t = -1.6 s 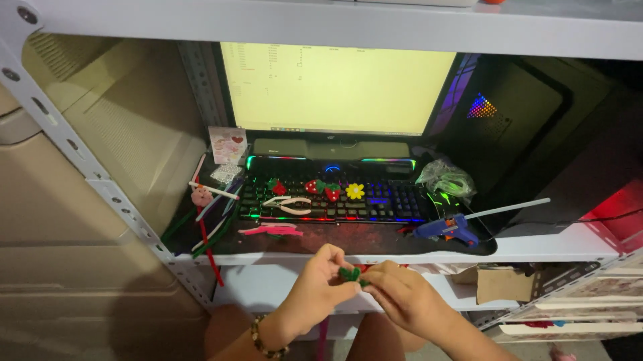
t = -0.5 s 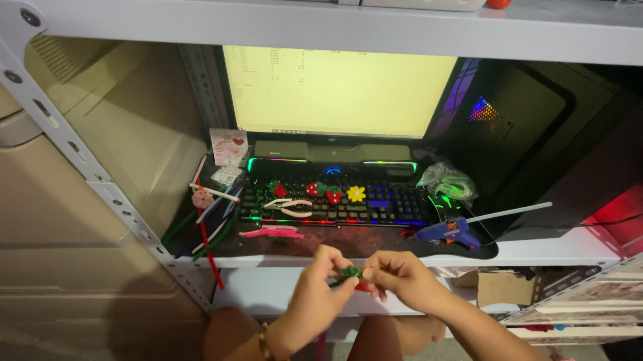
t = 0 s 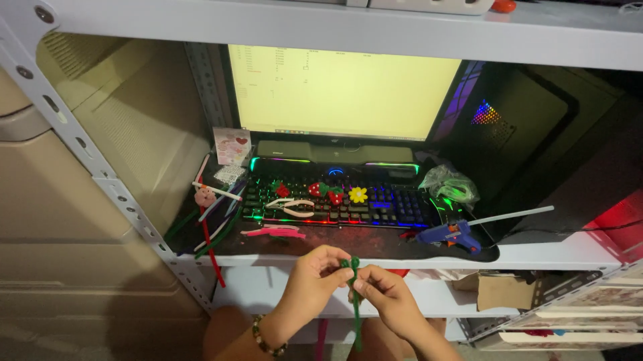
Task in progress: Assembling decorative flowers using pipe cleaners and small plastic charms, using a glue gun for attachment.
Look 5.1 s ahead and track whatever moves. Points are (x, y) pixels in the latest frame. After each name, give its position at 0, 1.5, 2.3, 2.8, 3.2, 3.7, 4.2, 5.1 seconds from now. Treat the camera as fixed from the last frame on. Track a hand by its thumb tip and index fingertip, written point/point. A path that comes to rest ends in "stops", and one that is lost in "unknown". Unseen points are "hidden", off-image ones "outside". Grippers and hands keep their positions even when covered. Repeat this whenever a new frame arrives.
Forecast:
green pipe cleaner flower: (354, 273) (349, 265) (351, 257) (347, 252) (348, 252) (346, 258) (348, 260) (357, 247)
left hand: (347, 276)/(349, 262) (339, 270)/(347, 258) (341, 262)/(349, 255) (341, 257)/(347, 254) (346, 259)/(349, 259) (343, 264)/(349, 268) (346, 268)/(349, 273) (333, 243)/(335, 220)
right hand: (357, 284)/(351, 286) (358, 279)/(348, 273) (354, 269)/(345, 267) (349, 264)/(340, 266) (351, 263)/(345, 260) (358, 272)/(352, 263) (359, 273)/(354, 265) (359, 260)/(356, 260)

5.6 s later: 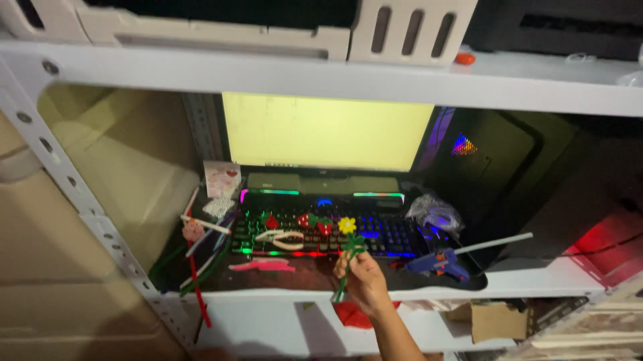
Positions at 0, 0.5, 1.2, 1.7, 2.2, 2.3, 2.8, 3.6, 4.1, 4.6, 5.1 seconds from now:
green pipe cleaner flower: (352, 248) (347, 250) (338, 245) (333, 248) (326, 248) (325, 250) (331, 252) (342, 263) (347, 278) (355, 308) (355, 314)
right hand: (352, 259)/(349, 256) (345, 259)/(343, 259) (337, 265)/(331, 263) (334, 264)/(333, 269) (333, 267)/(327, 268) (332, 268)/(328, 268) (334, 269)/(330, 266) (339, 278)/(334, 273) (339, 293)/(336, 285) (345, 298)/(341, 303) (350, 298)/(347, 302)

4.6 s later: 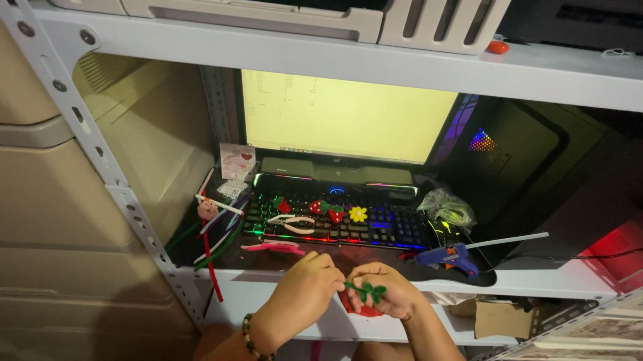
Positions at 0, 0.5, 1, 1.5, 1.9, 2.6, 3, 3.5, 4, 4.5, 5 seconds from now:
green pipe cleaner flower: (368, 292) (368, 297) (363, 296) (362, 294) (360, 288) (357, 321) (364, 319) (362, 317) (360, 340) (366, 301) (354, 285)
left hand: (340, 285)/(341, 289) (344, 282)/(350, 275) (352, 288)/(359, 278) (354, 291)/(356, 282) (355, 293)/(354, 287) (355, 310)/(359, 302) (361, 308)/(357, 304) (354, 308)/(357, 307) (357, 324)/(366, 323) (356, 299)/(355, 295) (343, 286)/(346, 281)
right hand: (357, 282)/(353, 286) (363, 282)/(360, 285) (364, 284)/(361, 275) (364, 283)/(359, 273) (361, 283)/(359, 281) (373, 307)/(360, 292) (366, 311)/(359, 295) (379, 297)/(369, 288) (376, 337)/(370, 323) (375, 278)/(371, 286) (351, 301)/(350, 278)

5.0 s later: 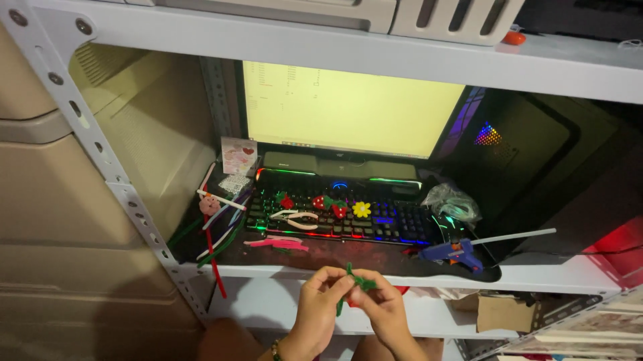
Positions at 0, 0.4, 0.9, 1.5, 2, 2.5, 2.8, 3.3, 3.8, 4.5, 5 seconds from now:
green pipe cleaner flower: (359, 282) (365, 281) (371, 282) (370, 284) (364, 280) (352, 272) (352, 268) (360, 274) (347, 258) (347, 251) (349, 213)
left hand: (348, 283)/(350, 278) (350, 284)/(355, 282) (353, 288)/(353, 290) (350, 286)/(353, 289) (342, 281)/(349, 277) (347, 267)/(349, 267) (347, 262)/(349, 262) (351, 281)/(355, 279) (346, 266)/(350, 265) (346, 259)/(349, 256) (333, 241)/(335, 231)
right hand: (355, 298)/(354, 275) (366, 288)/(356, 287) (366, 291)/(362, 290) (365, 290)/(362, 290) (362, 287)/(359, 291) (364, 283)/(354, 288) (358, 287)/(352, 290) (360, 290)/(354, 292) (347, 288)/(340, 283) (351, 277)/(344, 277) (353, 242)/(346, 238)

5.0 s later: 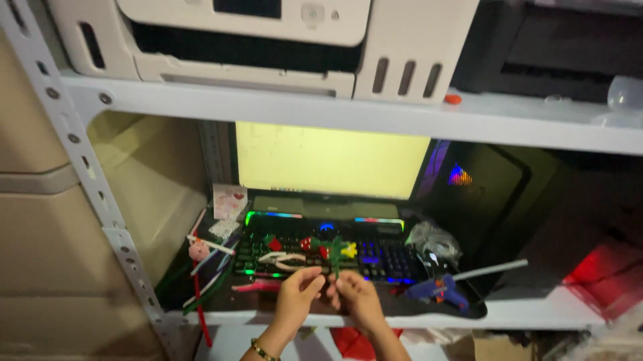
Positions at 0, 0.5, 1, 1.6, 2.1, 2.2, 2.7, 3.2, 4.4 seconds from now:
green pipe cleaner flower: (335, 253) (329, 263) (279, 249) (232, 259) stops
blue glue gun: (438, 290) (438, 290) (438, 290) (440, 289) (470, 282) (465, 284) (496, 292) (497, 299) (492, 296)
left hand: (320, 281)/(321, 271) (322, 274)/(329, 272) (281, 269)/(281, 262) (231, 270)/(225, 255) stops
right hand: (339, 281)/(333, 278) (334, 287)/(330, 291) (346, 296)/(339, 292) (449, 311)/(462, 287) (482, 303)/(481, 287) (479, 304)/(477, 291) (508, 311)/(505, 294) (514, 323)/(508, 305) (510, 322)/(519, 302)

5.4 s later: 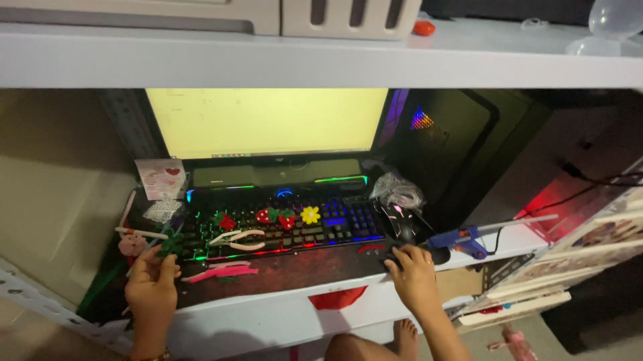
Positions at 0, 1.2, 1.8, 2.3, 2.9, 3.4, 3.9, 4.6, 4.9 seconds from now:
right hand: (389, 263)/(394, 250) (393, 258)/(393, 254) (378, 256)/(377, 247) (378, 256)/(376, 248) (386, 260)/(384, 256) (375, 259)/(371, 244) (374, 258)/(373, 250) (373, 256)/(370, 253) (384, 254)/(381, 253)

